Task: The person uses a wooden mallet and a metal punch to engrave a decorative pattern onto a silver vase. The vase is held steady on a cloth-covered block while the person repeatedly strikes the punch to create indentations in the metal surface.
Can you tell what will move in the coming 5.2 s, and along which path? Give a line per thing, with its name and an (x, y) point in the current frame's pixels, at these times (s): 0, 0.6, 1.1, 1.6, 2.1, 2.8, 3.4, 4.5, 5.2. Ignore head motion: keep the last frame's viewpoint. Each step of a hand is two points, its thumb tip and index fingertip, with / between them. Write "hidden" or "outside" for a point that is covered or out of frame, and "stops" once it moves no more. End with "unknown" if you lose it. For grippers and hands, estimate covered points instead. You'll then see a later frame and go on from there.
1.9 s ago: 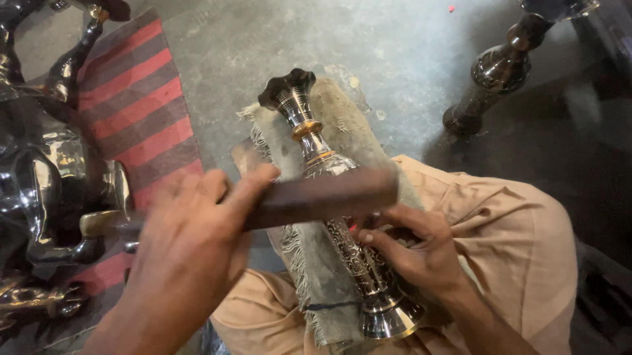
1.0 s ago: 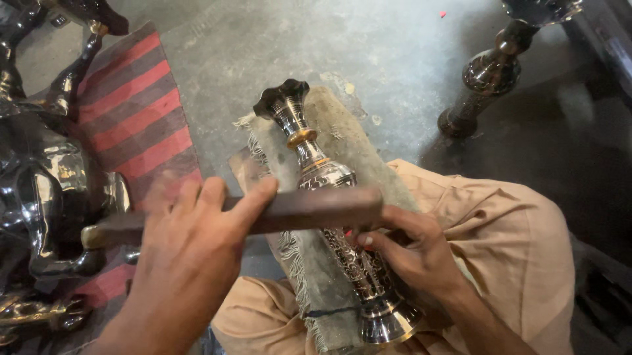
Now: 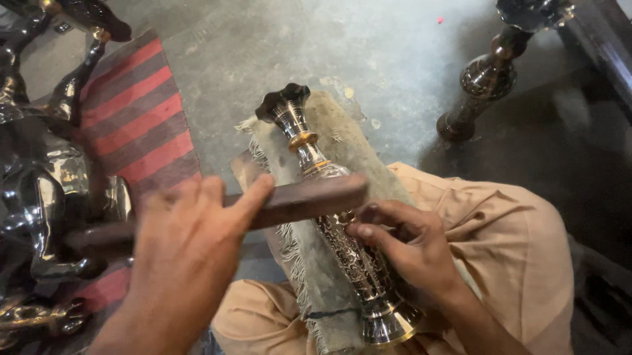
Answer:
dark wooden mallet stick: (229, 213) (233, 272) (271, 236) (281, 228) (241, 236) (289, 223) (277, 222) (291, 214) (296, 202)
small metal punch: (361, 217) (379, 225) (383, 236) (380, 238) (378, 238) (376, 239) (375, 240) (377, 231) (382, 230)
left hand: (227, 218)/(268, 170) (292, 281)/(263, 256) (258, 271)/(251, 223) (244, 236)/(281, 189) (246, 234)/(280, 193) (239, 231)/(275, 190) (242, 232)/(270, 183) (257, 246)/(282, 182) (263, 214)/(303, 159)
right hand: (363, 233)/(356, 222) (377, 245)/(371, 218) (375, 248)/(380, 232) (373, 249)/(376, 232) (371, 249)/(374, 231) (369, 253)/(372, 235) (370, 254)/(371, 234) (376, 243)/(373, 229) (374, 243)/(375, 227)

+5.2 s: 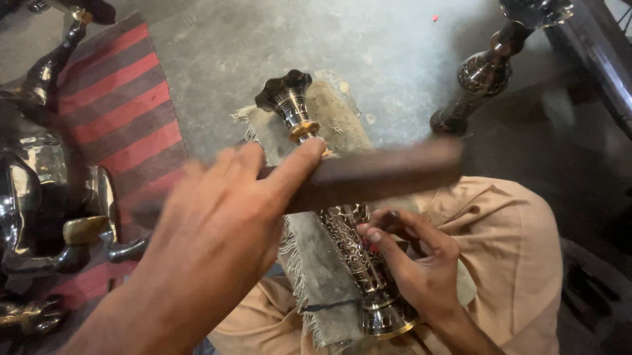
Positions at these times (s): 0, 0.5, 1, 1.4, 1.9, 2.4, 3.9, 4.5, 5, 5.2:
dark wooden mallet stick: (306, 187) (251, 198) (276, 282) (271, 300) (271, 300) (277, 301) (242, 284) (243, 273) (258, 258) (256, 259)
small metal punch: (383, 221) (407, 210) (411, 184) (414, 168) (370, 197) (321, 223) (323, 227) (324, 226) (320, 224) (318, 223)
left hand: (266, 202)/(310, 145) (245, 214)/(281, 159) (283, 308)/(274, 270) (366, 315)/(363, 284) (427, 320)/(435, 309) (291, 316)/(281, 286) (266, 290)/(232, 249) (260, 278)/(232, 244) (260, 281)/(226, 238) (259, 280)/(225, 238)
right hand: (375, 234)/(376, 218) (401, 215)/(399, 204) (368, 196)/(383, 179) (408, 176)/(404, 175) (374, 209)/(362, 195) (334, 237)/(310, 223) (341, 240)/(320, 235) (345, 238)/(318, 234) (342, 238)/(323, 237) (339, 236)/(314, 234)

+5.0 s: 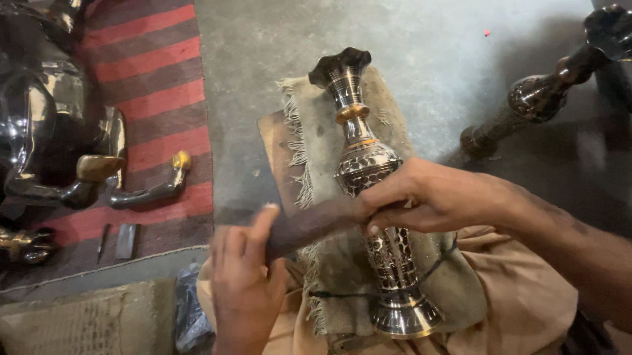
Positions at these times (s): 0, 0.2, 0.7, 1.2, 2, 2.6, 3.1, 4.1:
dark wooden mallet stick: (286, 235) (285, 235) (249, 243) (260, 252) (284, 234) (280, 232) (274, 230) (273, 228)
small metal punch: (354, 214) (353, 212) (351, 209) (354, 198) (354, 203) (353, 203) (348, 205) (348, 206)
left hand: (277, 258)/(255, 207) (277, 257)/(255, 207) (280, 258)/(249, 220) (277, 273)/(246, 228) (280, 263)/(264, 214) (275, 259)/(258, 211) (270, 255)/(249, 209) (269, 250)/(254, 202)
right hand: (374, 232)/(353, 228) (373, 229)/(347, 222) (363, 226)/(339, 210) (361, 217)/(338, 205) (360, 222)/(339, 210) (365, 223)/(344, 209) (366, 221)/(352, 214) (365, 220)/(348, 213)

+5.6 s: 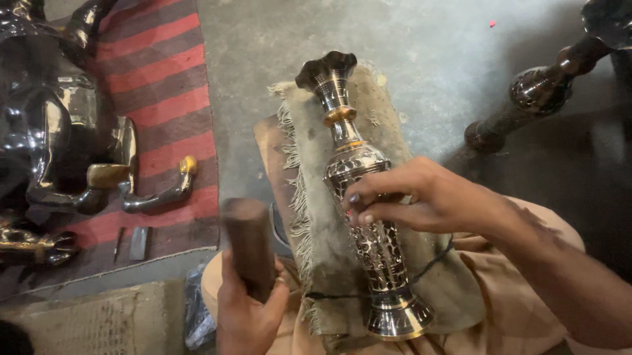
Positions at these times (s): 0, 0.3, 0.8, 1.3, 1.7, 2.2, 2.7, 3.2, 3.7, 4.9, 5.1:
dark wooden mallet stick: (254, 258) (268, 242) (278, 232) (258, 235) (275, 222) (256, 226) (273, 222) (246, 232) (245, 241) (255, 278) (276, 266)
small metal punch: (354, 202) (353, 203) (355, 206) (352, 207) (355, 206) (353, 207) (355, 206) (351, 200) (385, 157) (390, 194) (385, 198)
left hand: (283, 277)/(255, 241) (270, 266)/(245, 223) (264, 260)/(253, 207) (260, 253)/(253, 201) (259, 245)/(249, 199) (262, 240)/(247, 196) (261, 244)/(252, 194) (264, 251)/(236, 200) (261, 263)/(237, 221) (352, 274)/(342, 244) (282, 291)/(280, 248)
right hand: (366, 219)/(345, 205) (366, 218)/(343, 201) (364, 220)/(344, 210) (367, 221)/(346, 212) (367, 221)/(353, 215) (369, 221)/(350, 213) (367, 219)/(346, 212) (362, 214)/(339, 196) (388, 168)/(374, 162) (383, 209)/(382, 187) (376, 212)/(376, 190)

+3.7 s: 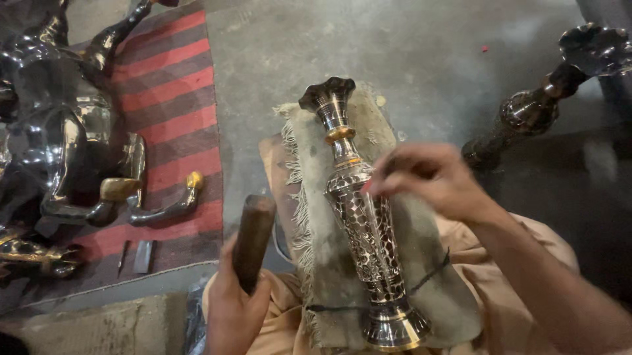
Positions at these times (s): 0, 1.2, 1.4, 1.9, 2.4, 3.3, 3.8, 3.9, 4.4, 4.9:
dark wooden mallet stick: (249, 254) (258, 291) (279, 280) (287, 221) (285, 205) (293, 195) (235, 198) (288, 194) (242, 204) (287, 193)
small metal punch: (381, 176) (386, 210) (381, 214) hidden hidden hidden hidden hidden hidden (379, 202)
left hand: (264, 276)/(241, 235) (351, 287)/(341, 257) (284, 304)/(283, 262) (265, 240)/(278, 198) (261, 226)/(277, 166) (259, 193)/(298, 156) (256, 194)/(289, 158) (260, 198)/(287, 158) (248, 213)/(274, 168) (273, 236)/(266, 188)
right hand: (384, 186)/(371, 180) (380, 224)/(378, 203) (373, 227)/(373, 206) (378, 233)/(381, 211) (374, 228)/(378, 211) (378, 229)/(381, 210) (380, 228)/(377, 212) (381, 229)/(375, 215) (382, 226)/(380, 206) (374, 216)/(375, 192)

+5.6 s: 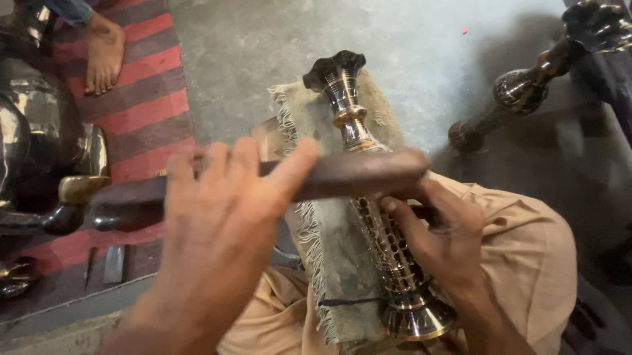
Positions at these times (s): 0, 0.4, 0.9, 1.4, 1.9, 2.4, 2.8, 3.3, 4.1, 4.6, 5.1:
dark wooden mallet stick: (272, 183) (351, 143) (336, 157) (274, 171) (307, 160) (325, 185) (293, 205) (325, 136) (331, 144) (265, 162) (317, 154)
small metal punch: (402, 187) (403, 187) (401, 185) (394, 193) (397, 190) (396, 182) (396, 175) (395, 177) (396, 173) (392, 178) (393, 179)
left hand: (271, 181)/(312, 125) (294, 205)/(304, 121) (280, 171)/(316, 122) (281, 171)/(321, 119) (285, 180)/(317, 109) (283, 217)/(294, 155) (317, 241)/(301, 203) (284, 178)/(296, 100) (284, 189)/(297, 113) (252, 156)/(296, 111) (278, 177)/(306, 109)
right hand: (396, 198)/(394, 184) (393, 200)/(394, 180) (391, 199)/(392, 175) (392, 199)/(389, 183) (391, 201)/(389, 180) (400, 188)/(399, 169) (389, 191)/(388, 166) (389, 195)/(388, 173) (389, 190)/(391, 169) (388, 189)/(386, 175) (386, 191)/(382, 175)

